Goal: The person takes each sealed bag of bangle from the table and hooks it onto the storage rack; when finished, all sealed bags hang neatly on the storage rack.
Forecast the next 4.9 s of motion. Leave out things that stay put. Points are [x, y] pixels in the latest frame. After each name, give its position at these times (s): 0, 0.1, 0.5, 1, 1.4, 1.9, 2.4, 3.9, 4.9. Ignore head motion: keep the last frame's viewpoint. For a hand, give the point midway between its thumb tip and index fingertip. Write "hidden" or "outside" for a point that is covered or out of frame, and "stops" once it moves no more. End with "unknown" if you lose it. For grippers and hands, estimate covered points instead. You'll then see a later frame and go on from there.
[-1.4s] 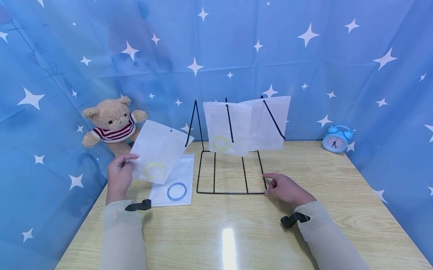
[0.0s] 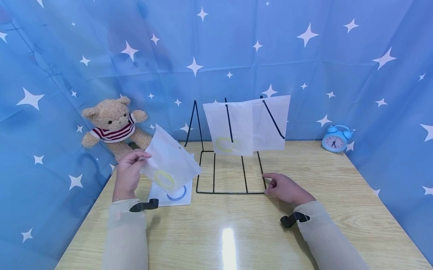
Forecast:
sealed bag with yellow bangle: [170, 160] [170, 160] [173, 159] [177, 154] [179, 147] [180, 141] [182, 136] [194, 129] [194, 129]
left hand: [151, 158] [152, 158] [154, 158] [156, 157] [157, 155] [160, 153] [163, 151] [172, 153] [159, 170]

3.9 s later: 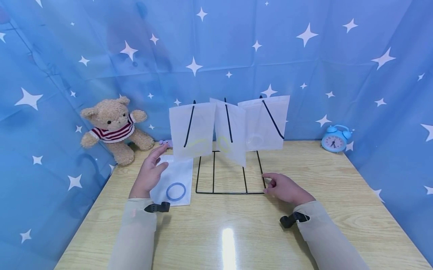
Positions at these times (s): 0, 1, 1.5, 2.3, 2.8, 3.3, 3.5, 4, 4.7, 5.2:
left hand: [172, 153] [158, 170] [156, 177] [158, 178] [163, 179] [165, 183] [165, 182] [159, 182] [163, 181] [161, 179]

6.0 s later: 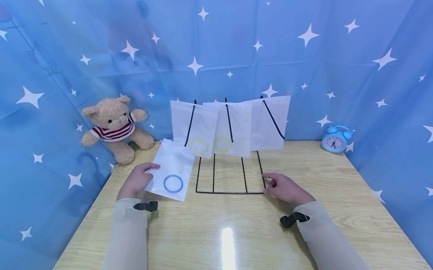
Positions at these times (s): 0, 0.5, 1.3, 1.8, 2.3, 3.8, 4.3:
sealed bag with blue bangle: [171, 170] [165, 154] [154, 140] [154, 143] [173, 151] [213, 159] [213, 157]
left hand: [160, 171] [154, 159] [139, 153] [137, 154] [154, 155] [188, 161] [188, 159]

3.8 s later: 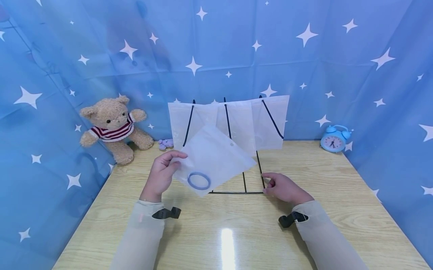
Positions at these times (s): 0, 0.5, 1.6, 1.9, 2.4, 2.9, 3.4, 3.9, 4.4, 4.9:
sealed bag with blue bangle: [212, 159] [212, 157] [214, 150] [214, 149] [217, 152] [221, 154] [223, 156] [225, 154] [226, 148] [227, 144]
left hand: [187, 161] [187, 159] [193, 157] [194, 157] [197, 164] [205, 168] [209, 168] [215, 166] [217, 158] [218, 155]

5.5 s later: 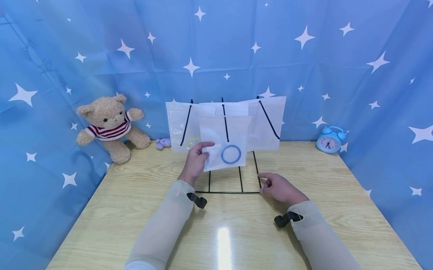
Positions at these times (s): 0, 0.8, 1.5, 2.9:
left hand: [216, 149] [214, 147] [215, 148] [212, 123]

